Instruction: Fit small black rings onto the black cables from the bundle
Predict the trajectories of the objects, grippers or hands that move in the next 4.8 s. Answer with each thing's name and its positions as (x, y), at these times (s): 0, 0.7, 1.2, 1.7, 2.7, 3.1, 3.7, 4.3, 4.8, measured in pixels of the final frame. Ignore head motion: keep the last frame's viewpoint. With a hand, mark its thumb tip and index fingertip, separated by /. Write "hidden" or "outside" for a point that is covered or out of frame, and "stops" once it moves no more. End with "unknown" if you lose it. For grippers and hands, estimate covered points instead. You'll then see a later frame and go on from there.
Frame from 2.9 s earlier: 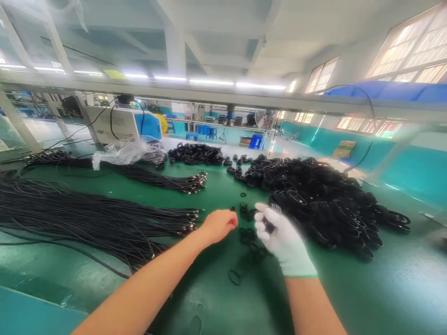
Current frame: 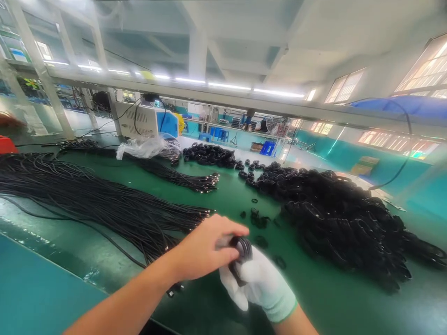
black cable: (240, 255) (228, 241) (222, 245) (219, 251) (217, 259) (213, 256) (213, 257) (224, 244) (216, 251)
left hand: (231, 245)/(243, 230) (225, 238)/(224, 239) (222, 251)/(218, 257) (221, 257)/(223, 257) (208, 254)/(214, 255) (202, 247)/(217, 247) (207, 239)/(220, 240) (211, 239)/(217, 226) (207, 241)/(222, 230)
right hand: (243, 262)/(218, 245) (220, 256)/(221, 231) (217, 266)/(217, 239) (215, 265)/(209, 242) (213, 275)/(204, 251) (207, 278)/(200, 255) (219, 260)/(206, 245) (215, 257)/(221, 226) (217, 268)/(209, 237)

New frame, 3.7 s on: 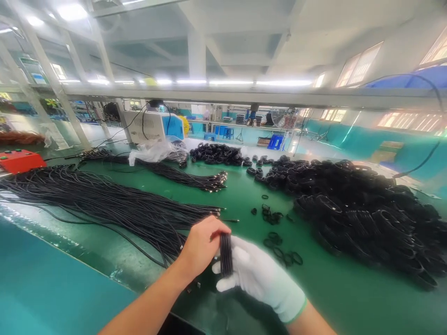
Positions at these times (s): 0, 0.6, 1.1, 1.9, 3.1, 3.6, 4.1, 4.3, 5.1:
black cable: (226, 254) (236, 240) (229, 248) (239, 244) (267, 206) hidden hidden hidden hidden
left hand: (218, 236)/(232, 237) (222, 236)/(228, 223) (219, 239)/(233, 227) (220, 226)/(222, 222) (200, 249)/(203, 247) unknown
right hand: (232, 257)/(218, 242) (228, 253)/(232, 223) (231, 265)/(220, 234) (247, 230)/(232, 237) (271, 212)/(270, 197) unknown

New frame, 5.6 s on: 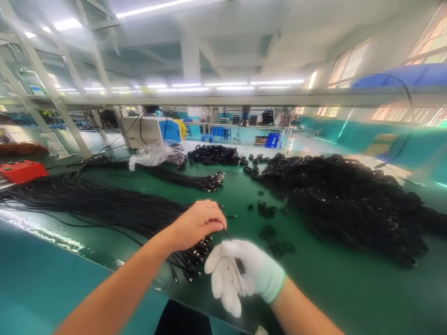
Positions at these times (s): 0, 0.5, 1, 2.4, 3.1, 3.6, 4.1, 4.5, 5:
black cable: (232, 244) (245, 225) (250, 239) (245, 243) (233, 269) (238, 244) (222, 290) (239, 242) (233, 244)
left hand: (223, 224)/(226, 232) (224, 215)/(228, 222) (223, 271)/(224, 274) (219, 230)/(223, 239) (225, 241)/(225, 245) (220, 262)/(220, 271) (217, 265)/(213, 262) (209, 241)/(211, 251) (218, 256)/(217, 265)
right hand: (226, 246)/(208, 271) (249, 233)/(232, 249) (252, 209)/(244, 216) (251, 239)/(237, 240) (232, 260)/(219, 260) (237, 227)/(228, 222) (216, 278)/(198, 280) unknown

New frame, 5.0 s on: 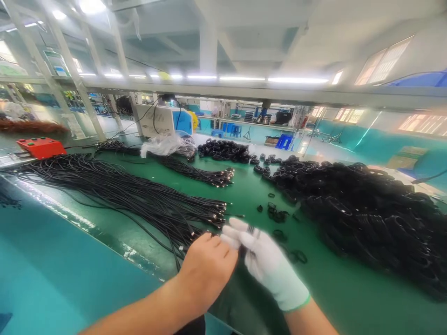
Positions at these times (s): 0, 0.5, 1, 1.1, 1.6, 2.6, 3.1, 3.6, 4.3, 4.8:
black cable: (244, 246) (229, 274) (236, 280) (236, 284) (229, 260) (200, 315) outside (220, 304) (238, 258) (237, 262)
left hand: (227, 255)/(226, 265) (226, 252)/(222, 248) (230, 259)/(225, 256) (232, 256)/(229, 252) (220, 253)/(225, 251) (192, 295)/(205, 294) (196, 307)/(217, 308) (211, 272)/(232, 277) (229, 241)/(232, 241) (226, 246)/(231, 242)
right hand: (243, 233)/(234, 223) (224, 262)/(217, 257) (234, 267)/(216, 272) (236, 268)/(218, 271) (223, 275)/(209, 289) outside outside outside/(197, 275) (234, 257)/(221, 251) (227, 260)/(223, 261)

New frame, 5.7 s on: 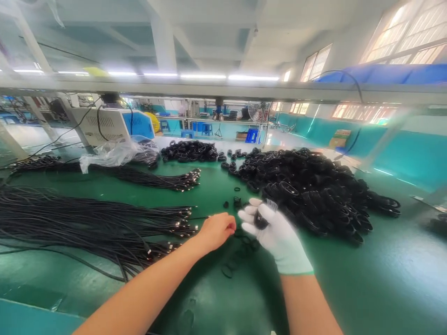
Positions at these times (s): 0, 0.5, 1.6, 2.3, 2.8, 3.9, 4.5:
black cable: (264, 215) (249, 222) (218, 236) (208, 244) (211, 254) (200, 240) (196, 247)
small black ring: hidden hidden (204, 260) (205, 255) (199, 269) hidden hidden
left hand: (232, 230)/(235, 231) (214, 234)/(216, 232) (191, 273)/(197, 268) (194, 260)/(198, 263) (196, 265)/(194, 276) (198, 231)/(200, 229) (193, 251)/(191, 255)
right hand: (259, 206)/(255, 202) (240, 213)/(239, 210) (210, 254)/(206, 237) (200, 264)/(197, 240) (205, 279)/(199, 248) (190, 256)/(194, 232) (190, 266)/(187, 247)

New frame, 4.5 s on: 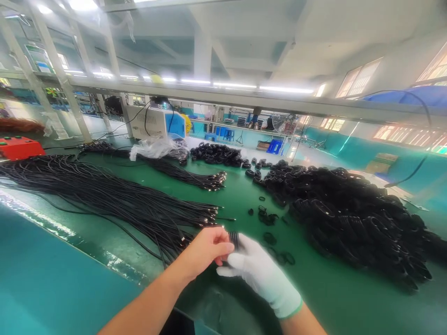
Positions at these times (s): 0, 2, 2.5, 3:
right hand: (230, 257)/(224, 241) (336, 204)/(346, 196) unknown

